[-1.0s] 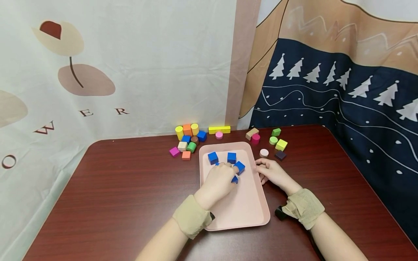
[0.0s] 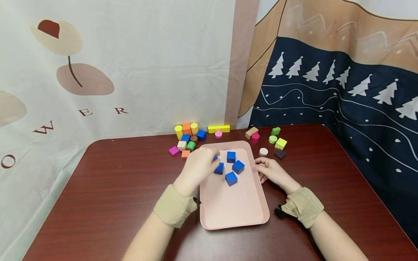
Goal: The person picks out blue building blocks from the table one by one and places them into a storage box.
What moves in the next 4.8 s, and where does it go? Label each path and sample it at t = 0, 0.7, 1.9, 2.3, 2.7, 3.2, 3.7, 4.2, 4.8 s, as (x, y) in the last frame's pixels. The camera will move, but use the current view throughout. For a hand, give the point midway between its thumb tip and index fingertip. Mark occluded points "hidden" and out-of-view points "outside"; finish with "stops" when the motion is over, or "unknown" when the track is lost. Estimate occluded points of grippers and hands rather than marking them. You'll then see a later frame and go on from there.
left hand: (213, 158) (189, 140) (183, 133) stops

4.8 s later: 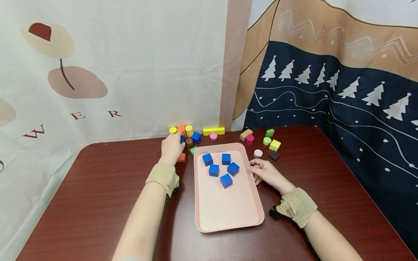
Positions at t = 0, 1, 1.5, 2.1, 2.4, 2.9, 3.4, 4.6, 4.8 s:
blue cube block: (182, 139) (182, 136) (186, 136) (194, 138) (203, 140) (218, 147) (227, 155) (240, 181) (241, 186)
left hand: (178, 139) (178, 136) (182, 135) (193, 137) (201, 139) (215, 147) (225, 154) (238, 183) (239, 187)

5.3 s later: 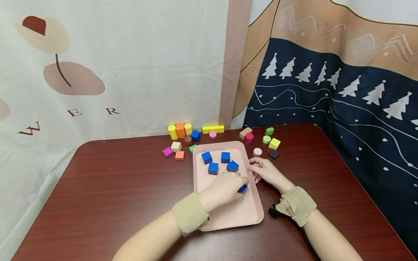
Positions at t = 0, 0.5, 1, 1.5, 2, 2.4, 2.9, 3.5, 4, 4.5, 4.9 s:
left hand: (239, 191) (238, 192) (238, 192) (239, 192) (238, 179) (227, 164) (213, 149) (200, 134) (196, 133) stops

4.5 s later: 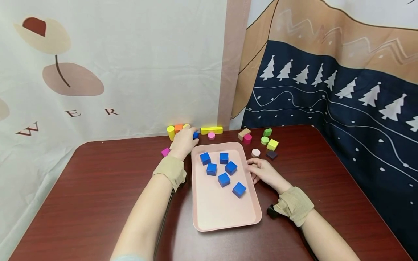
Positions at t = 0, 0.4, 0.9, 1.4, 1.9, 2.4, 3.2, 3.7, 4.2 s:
blue cube block: (195, 136) (196, 136) (197, 136) (197, 136) (197, 136) (199, 135) (200, 132) (206, 132) (211, 134)
left hand: (193, 135) (193, 135) (194, 135) (194, 136) (193, 136) (194, 135) (197, 130) (205, 131) (209, 133)

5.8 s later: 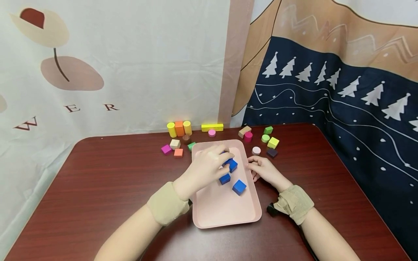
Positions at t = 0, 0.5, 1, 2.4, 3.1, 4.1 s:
blue cube block: (227, 162) (229, 177) (228, 186) (224, 201) hidden (221, 204)
left hand: (226, 162) (229, 178) (225, 189) (221, 200) (221, 201) (224, 196)

